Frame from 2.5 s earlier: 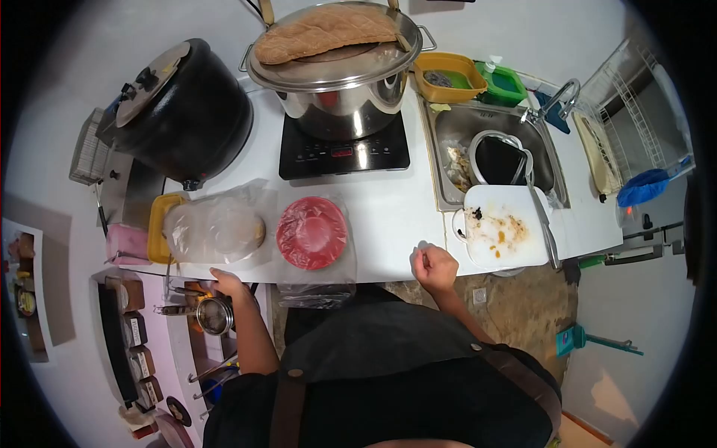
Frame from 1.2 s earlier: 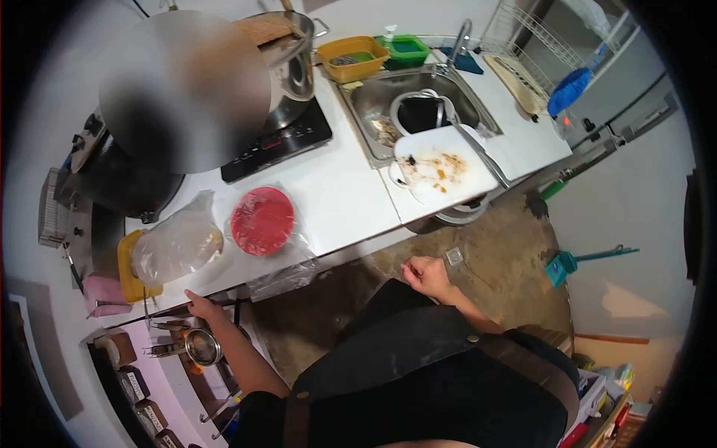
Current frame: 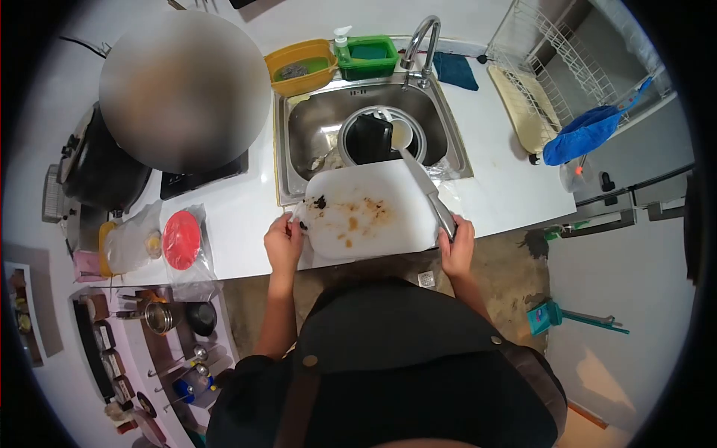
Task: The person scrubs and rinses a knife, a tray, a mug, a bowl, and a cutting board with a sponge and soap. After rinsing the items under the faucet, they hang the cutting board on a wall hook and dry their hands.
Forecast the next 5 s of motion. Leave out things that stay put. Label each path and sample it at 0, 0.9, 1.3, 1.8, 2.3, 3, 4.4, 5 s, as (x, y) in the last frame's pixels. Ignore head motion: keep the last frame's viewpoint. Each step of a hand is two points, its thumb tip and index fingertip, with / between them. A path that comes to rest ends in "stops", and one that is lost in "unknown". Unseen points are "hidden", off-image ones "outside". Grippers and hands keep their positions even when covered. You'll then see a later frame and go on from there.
steel kitchen knife: (429, 193) (388, 202) stops
yellow and green sponge: (369, 52) (369, 52) (369, 52) (362, 54) (310, 47) (306, 65) (359, 106) (297, 68)
black rectangular tray: (369, 139) (369, 139) (369, 139) (369, 139) (369, 139) (369, 139) (364, 138) (330, 111)
left hand: (294, 219)/(291, 214) (301, 219)/(295, 217) (292, 208)/(292, 216) (272, 243)/(273, 251) (286, 224)/(286, 232) (267, 243)/(267, 249) (395, 139)/(379, 111) (304, 103)/(298, 92)
right hand: (442, 228)/(453, 213) (430, 201)/(432, 185) (363, 71)/(364, 71) (367, 56)/(361, 51) (312, 44)/(318, 30) (302, 59)/(305, 55) (345, 102)/(342, 94) (400, 81)/(399, 84)

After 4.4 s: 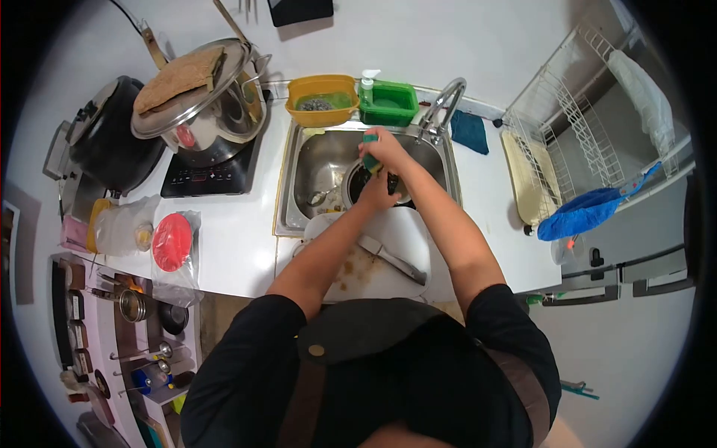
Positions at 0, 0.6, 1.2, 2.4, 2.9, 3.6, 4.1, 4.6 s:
yellow and green sponge: (371, 152) (321, 101) stops
black rectangular tray: (370, 185) (343, 154) (398, 168) (389, 172) (384, 156) (384, 167) (367, 172) (385, 170)
left hand: (399, 192)/(389, 161) (320, 140)/(316, 128) (349, 152)/(363, 155) (345, 158)/(356, 157) (340, 145)/(350, 144) (339, 145)/(351, 147) (331, 152)/(344, 152) (346, 155)/(361, 156)
right hand: (359, 147)/(357, 137) (415, 134)/(414, 136) (365, 173)/(355, 159) (368, 175)/(368, 152) (362, 191)/(360, 171) (370, 198)/(366, 191) (383, 176)/(387, 154) (419, 147)/(427, 143)

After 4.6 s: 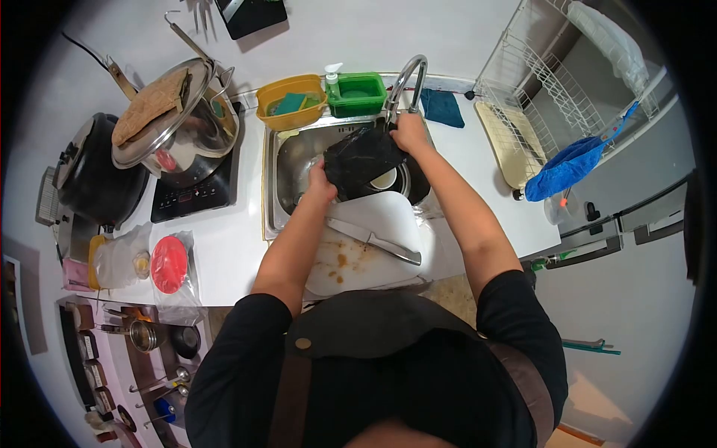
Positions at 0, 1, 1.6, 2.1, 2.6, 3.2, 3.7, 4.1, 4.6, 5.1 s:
yellow and green sponge: (288, 104) (288, 104) (288, 104) (288, 104) (288, 104) (287, 111) (307, 131) (316, 143) (313, 156) (330, 141)
black rectangular tray: (363, 159) (354, 151) (318, 160) (356, 166) (342, 162) (309, 170) (311, 163) (355, 161) (347, 152) (324, 154)
black rectangular tray: (414, 179) (417, 128) (400, 157) (405, 165) stops
left hand: (322, 151)/(337, 149) (322, 130)/(325, 136) (289, 143)/(283, 142) (313, 149)/(325, 156) (311, 145)/(315, 141) (276, 172)/(279, 167) (282, 160)/(292, 156) (298, 144)/(320, 145) (298, 138)/(317, 141) (291, 139)/(305, 136)
right hand: (392, 130)/(399, 125) (446, 114)/(455, 110) (413, 141)/(415, 130) (358, 138)/(351, 136) (387, 121)/(390, 122) (291, 111)/(286, 106) (313, 115)/(310, 101) (312, 144)/(314, 136) (312, 142)/(307, 139) (332, 129)/(328, 123)

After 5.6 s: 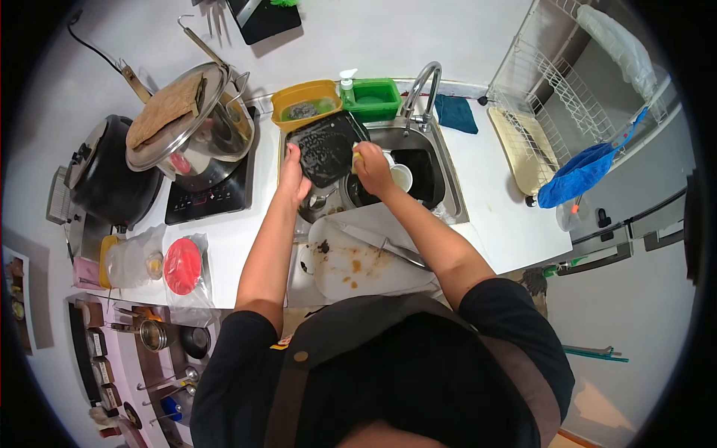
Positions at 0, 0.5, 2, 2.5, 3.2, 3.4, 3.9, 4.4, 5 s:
yellow and green sponge: (356, 160) (321, 155) (365, 139) (364, 143) (330, 132) (351, 134) (353, 138) (380, 138) (354, 149)
black rectangular tray: (328, 148) (356, 155) (345, 168) (335, 153) (353, 175) (328, 136) (339, 139) (339, 144) (363, 161)
left hand: (291, 139)/(308, 135) (303, 145)/(328, 149) (304, 155)/(323, 153) (292, 134)/(304, 137) (339, 167)/(337, 149) (313, 132)/(326, 123) (310, 132)/(334, 126) (297, 141)/(323, 137) (317, 152)/(350, 149)
right hand: (358, 156)/(355, 148) (323, 152)/(316, 146) (363, 143)/(363, 139) (355, 155)/(353, 136) (326, 123)/(328, 117) (347, 126)/(355, 122) (350, 122)/(356, 121) (359, 135)/(370, 125) (336, 174)/(333, 165)

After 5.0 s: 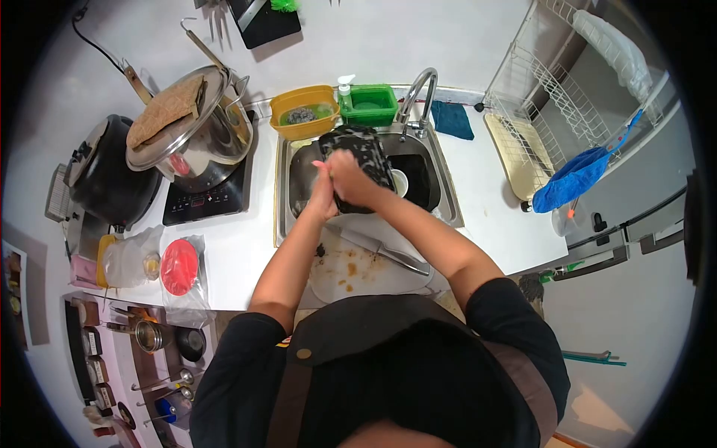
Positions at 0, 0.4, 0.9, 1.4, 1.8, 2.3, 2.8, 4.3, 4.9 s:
yellow and green sponge: (350, 153) (333, 160) (337, 198) (471, 192) (475, 207) (351, 152) (338, 154) (354, 198) (357, 201)
black rectangular tray: (358, 166) (362, 172) (350, 156) (471, 162) (469, 171) stops
black rectangular tray: (416, 179) (416, 179) (416, 179) (416, 179) (423, 180) (394, 149) (393, 148) (373, 148) (378, 155)
left hand: (314, 156)/(347, 153) (328, 160)/(345, 158) (319, 159)/(335, 158) (419, 173)/(433, 156) (414, 166)/(415, 165) (347, 145)/(357, 142) (333, 155)/(363, 156) (329, 157)/(350, 156) (325, 156)/(355, 159)
right hand: (333, 178)/(329, 169) (331, 154)/(326, 144) (337, 200)/(338, 185) (473, 189)/(470, 181) (470, 203)/(469, 195) (355, 155)/(354, 149) (340, 152)/(339, 147) (352, 188)/(349, 181) (353, 187)/(350, 180)

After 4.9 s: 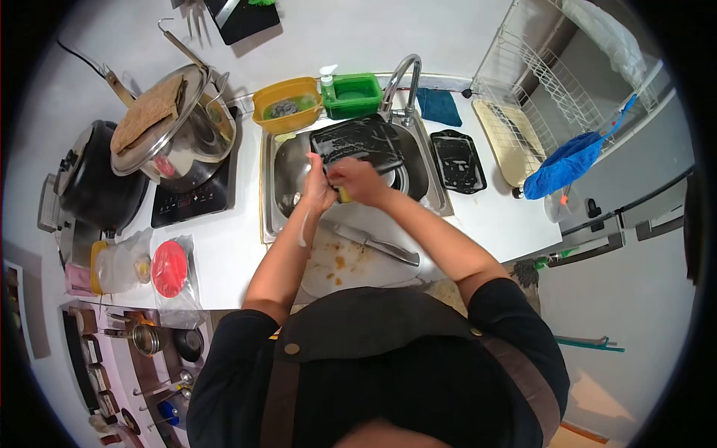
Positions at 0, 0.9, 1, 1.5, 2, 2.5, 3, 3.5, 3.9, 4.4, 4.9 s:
yellow and green sponge: (342, 193) (359, 150) (328, 175) (333, 152) (373, 170) (345, 125) (343, 124) (365, 139) (368, 137) (377, 165) (315, 170)
black rectangular tray: (357, 146) (333, 153) (351, 151) (376, 158) (340, 159) (354, 154) (338, 153) (335, 147) (331, 150) (331, 167) (354, 149)
left hand: (308, 149)/(339, 150) (308, 154)/(312, 146) (312, 153)/(318, 147) (319, 154)/(326, 147) (293, 147)/(302, 141) (341, 169)/(340, 145) (335, 168)/(332, 143) (294, 147)/(320, 133) (283, 153)/(310, 141) (297, 157)/(304, 151) (298, 151)/(321, 150)
right hand: (337, 179)/(333, 172) (361, 149)/(357, 143) (330, 169)/(327, 160) (340, 144)/(336, 138) (371, 181)/(367, 166) (333, 127)/(345, 118) (339, 115)/(346, 104) (363, 128)/(367, 119) (361, 128)/(369, 113) (378, 163)/(376, 160) (322, 180)/(319, 171)

